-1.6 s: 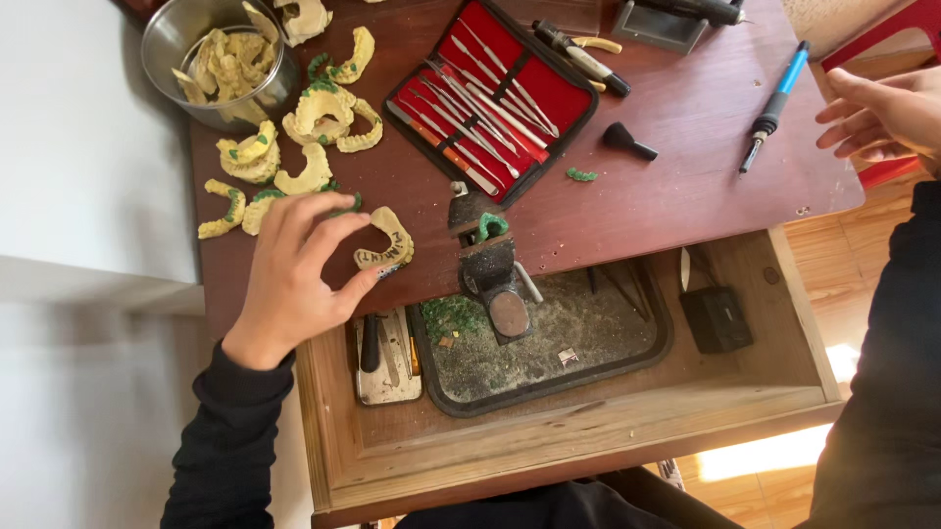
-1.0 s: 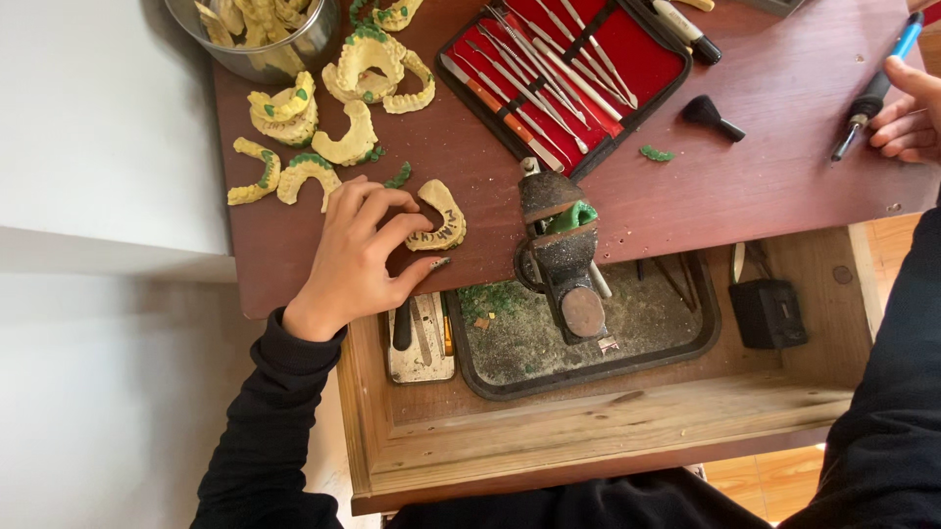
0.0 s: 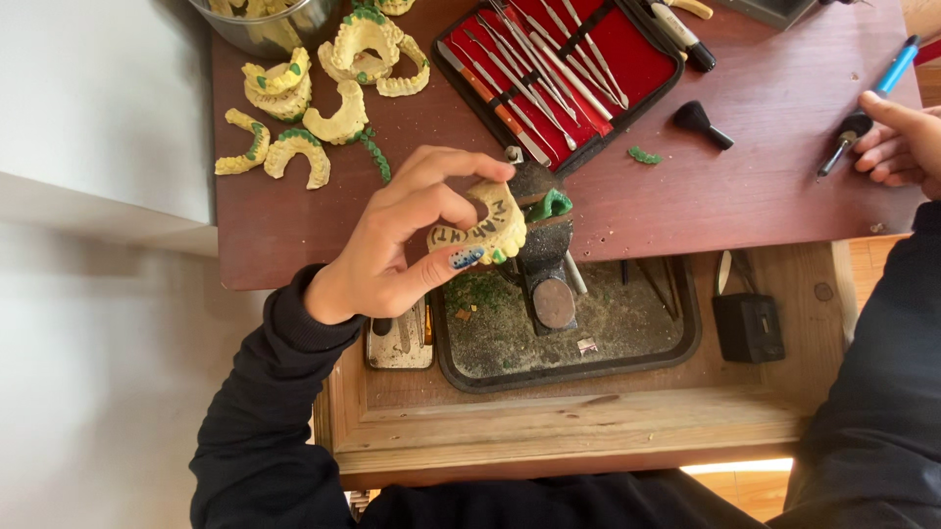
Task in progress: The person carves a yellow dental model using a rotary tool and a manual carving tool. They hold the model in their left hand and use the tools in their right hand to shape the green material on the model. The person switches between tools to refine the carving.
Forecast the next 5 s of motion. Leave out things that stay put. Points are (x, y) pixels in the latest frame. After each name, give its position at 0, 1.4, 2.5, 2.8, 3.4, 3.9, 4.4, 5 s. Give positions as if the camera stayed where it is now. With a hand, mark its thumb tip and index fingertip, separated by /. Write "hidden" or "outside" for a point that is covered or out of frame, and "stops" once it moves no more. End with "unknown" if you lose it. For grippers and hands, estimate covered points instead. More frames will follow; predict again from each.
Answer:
yellow dental model with lettering and green wax: (490, 229) (383, 233) (438, 248) (435, 270) (436, 252) (425, 252) (425, 229) (422, 191)
blue-handled soldering iron: (868, 107) (705, 39) (551, 132) (553, 139) (560, 126) (548, 136) (551, 123) (556, 96)
left hand: (459, 255)/(470, 239) (384, 249)/(395, 191) (452, 278)/(441, 229) (450, 302)/(429, 253) (449, 280)/(430, 233) (443, 282)/(426, 233) (442, 260)/(428, 214) (441, 222)/(429, 176)
right hand: (862, 90)/(858, 144) (719, 46)/(723, 56) (546, 157)/(529, 138) (544, 165)/(529, 146) (549, 155)/(538, 132) (535, 165)/(527, 142) (538, 151)/(530, 129) (549, 124)/(543, 104)

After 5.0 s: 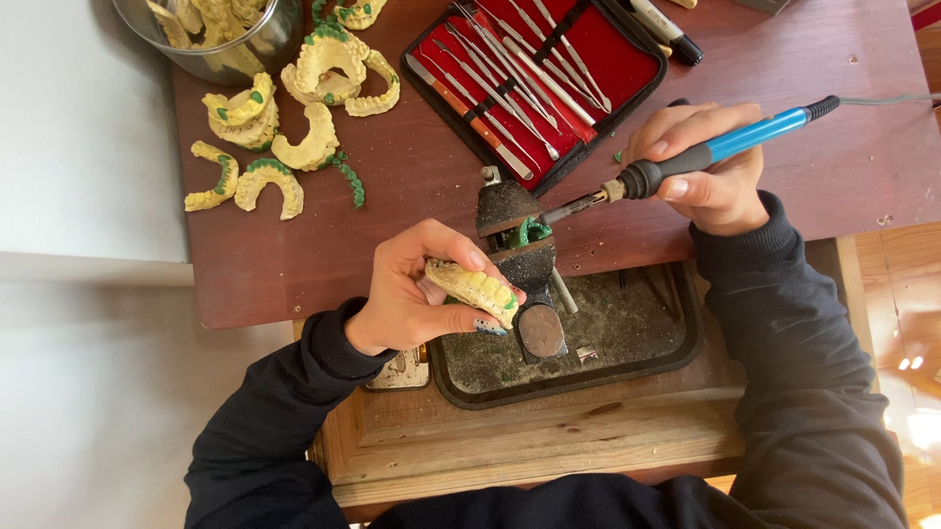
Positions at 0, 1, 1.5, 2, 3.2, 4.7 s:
yellow dental model with lettering and green wax: (473, 288) (470, 263) (470, 245) (474, 222) (482, 177) (496, 134)
blue-handled soldering iron: (685, 160) (651, 201) (649, 188) (650, 172) (652, 140) (660, 116)
left hand: (495, 330)/(485, 266) (480, 297)/(462, 246) (473, 274)/(461, 228) (473, 248)/(465, 203) (480, 203)/(476, 161) (490, 155)/(492, 119)
right hand: (665, 187)/(659, 155) (645, 233)/(626, 204) (638, 217)/(623, 189) (639, 205)/(625, 173) (640, 171)/(631, 142) (644, 145)/(639, 117)

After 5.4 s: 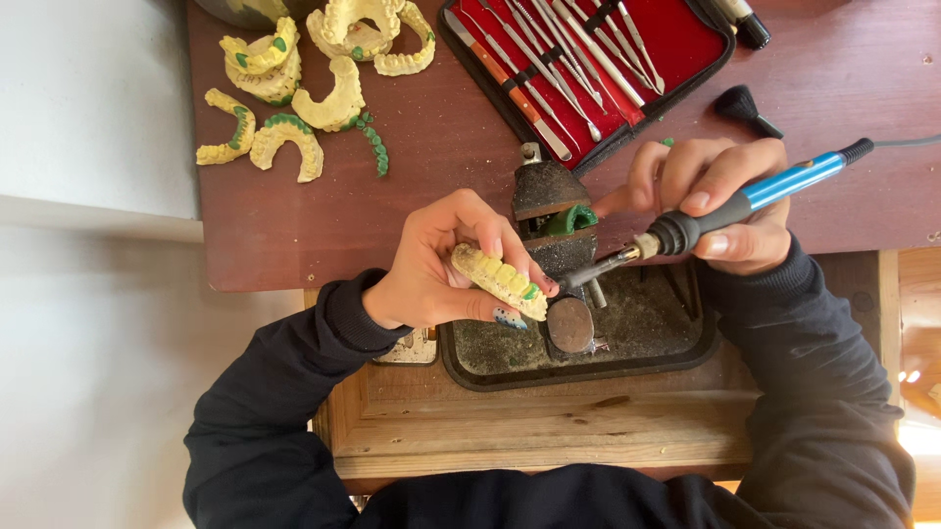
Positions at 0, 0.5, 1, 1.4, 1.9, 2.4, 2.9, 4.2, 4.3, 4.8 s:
yellow dental model with lettering and green wax: (500, 281) (502, 262) (503, 237) (502, 226) (519, 246) (543, 223) (535, 202) (588, 209) (593, 209) (601, 208)
blue-handled soldering iron: (720, 215) (797, 146) (797, 132) (800, 123) (818, 123) (824, 129) (792, 127) (822, 138) (824, 140) (832, 145)
left hand: (500, 314)/(492, 257) (491, 288)/(498, 232) (522, 275)/(503, 212) (521, 271)/(512, 199) (517, 264)/(510, 233) (539, 237)/(516, 238) (525, 228)/(511, 212) (579, 231)/(588, 225) (584, 232)/(592, 222) (586, 226)/(596, 225)
right hand: (708, 245)/(695, 217) (777, 174)/(784, 134) (776, 163)/(769, 124) (782, 153)/(776, 116) (799, 152)/(793, 116) (805, 157)/(799, 120) (767, 149)/(764, 118) (795, 160)/(794, 129) (795, 161)/(795, 129) (804, 166)/(803, 137)

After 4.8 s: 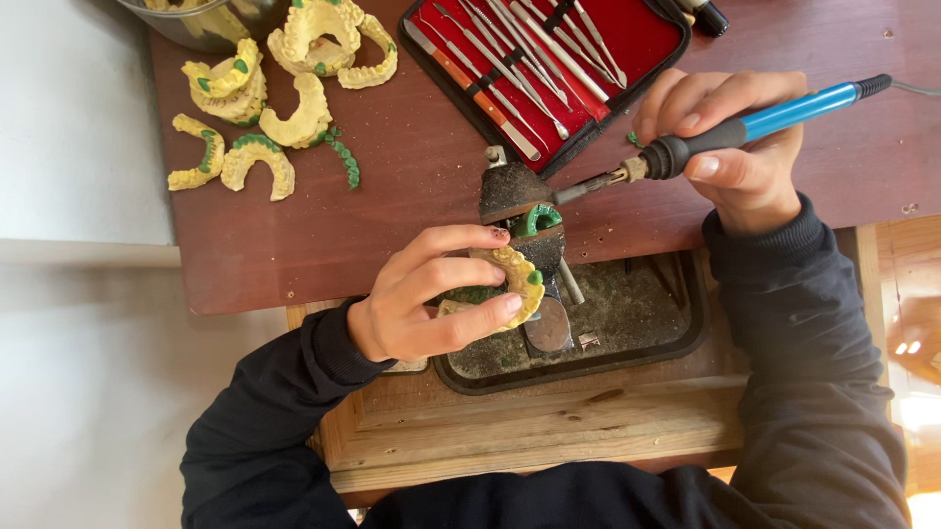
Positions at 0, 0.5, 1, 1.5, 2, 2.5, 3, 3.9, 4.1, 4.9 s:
yellow dental model with lettering and green wax: (515, 281) (518, 282) (519, 282) (512, 285) (469, 263) (425, 215) (465, 264) (474, 288) (475, 291) (491, 298)
blue-handled soldering iron: (716, 140) (724, 165) (707, 192) (704, 195) (774, 157) (741, 179) (691, 212) (682, 213) (681, 214) (705, 225)
left hand: (508, 302)/(516, 305) (509, 310)/(519, 305) (508, 308)/(515, 303) (496, 304)/(503, 305) (483, 290)/(458, 257) (431, 259)/(426, 238) (467, 257)/(472, 220) (469, 269)/(479, 229) (478, 273)/(482, 234) (489, 276)/(481, 246)
right hand: (698, 169)/(686, 134) (710, 191)/(701, 162) (691, 221)/(680, 195) (690, 226)/(676, 200) (751, 200)/(764, 137) (719, 216)/(728, 160) (674, 252)/(673, 202) (666, 243)/(662, 206) (660, 243)/(663, 208) (681, 257)/(682, 223)

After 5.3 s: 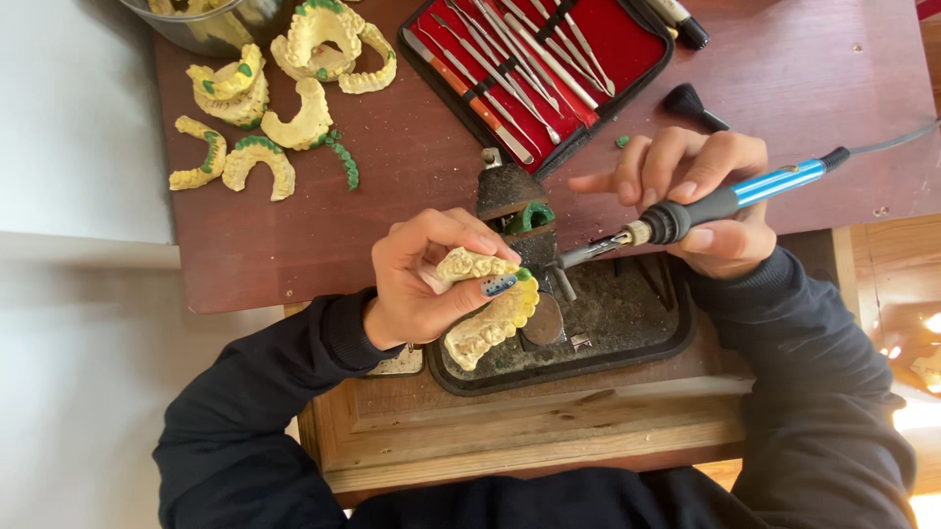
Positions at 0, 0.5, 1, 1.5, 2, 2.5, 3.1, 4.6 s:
yellow dental model with lettering and green wax: (497, 304) (523, 466) (545, 472) (563, 487) (532, 361) (521, 328) stops
blue-handled soldering iron: (706, 209) (726, 177) (709, 152) (717, 189) (705, 198) (699, 234) (699, 228) (695, 226)
wooden drawer: (562, 364) (562, 364) (568, 350) (569, 384) stops
left hand: (495, 287)/(489, 250) (545, 455)/(561, 433) (565, 473)/(585, 467) (582, 489)/(605, 475) (542, 342)/(558, 305) (522, 309)/(525, 272) (509, 305)/(506, 274) (510, 309)/(507, 275)
right hand: (682, 237)/(685, 204) (710, 204)/(711, 165) (690, 182)/(693, 142) (695, 217)/(702, 175) (695, 233)/(696, 187) (687, 271)/(681, 235) (688, 259)/(680, 230) (682, 253)/(670, 226)

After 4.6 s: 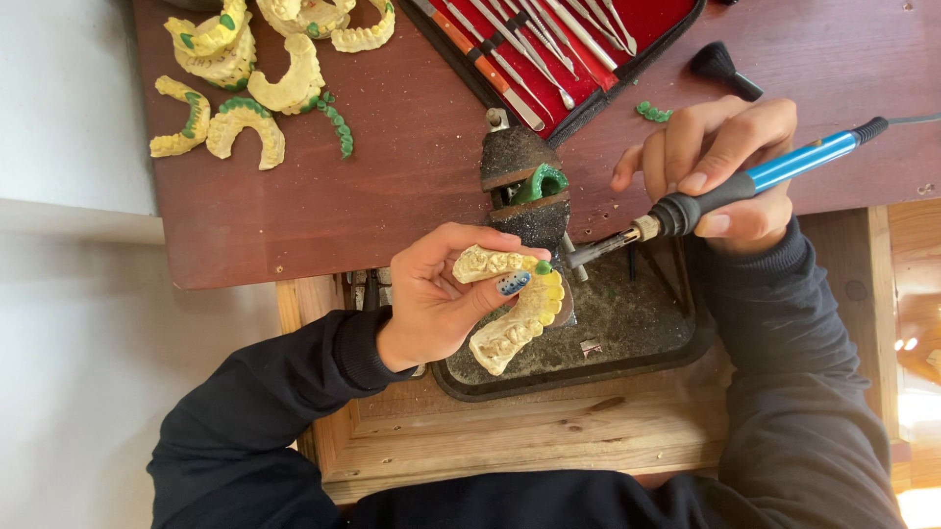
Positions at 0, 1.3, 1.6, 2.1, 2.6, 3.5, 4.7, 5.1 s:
yellow dental model with lettering and green wax: (519, 303) (519, 305) (519, 305) (519, 304) (509, 297) (504, 298) (495, 293) (495, 294)
blue-handled soldering iron: (723, 193) (724, 191) (725, 191) (725, 189) (746, 142) (725, 131) (732, 124) (710, 176)
left hand: (513, 285)/(511, 248) (510, 285)/(510, 248) (510, 285)/(510, 248) (506, 288)/(511, 247) (503, 279)/(519, 238) (493, 282)/(507, 245) (492, 272)/(498, 240) (502, 276)/(508, 242)
right hand: (708, 224)/(695, 193) (708, 222)/(700, 190) (709, 224)/(700, 192) (708, 222)/(699, 191) (705, 185)/(743, 114) (700, 159)/(701, 121) (710, 151)/(707, 116) (700, 207)/(686, 174)

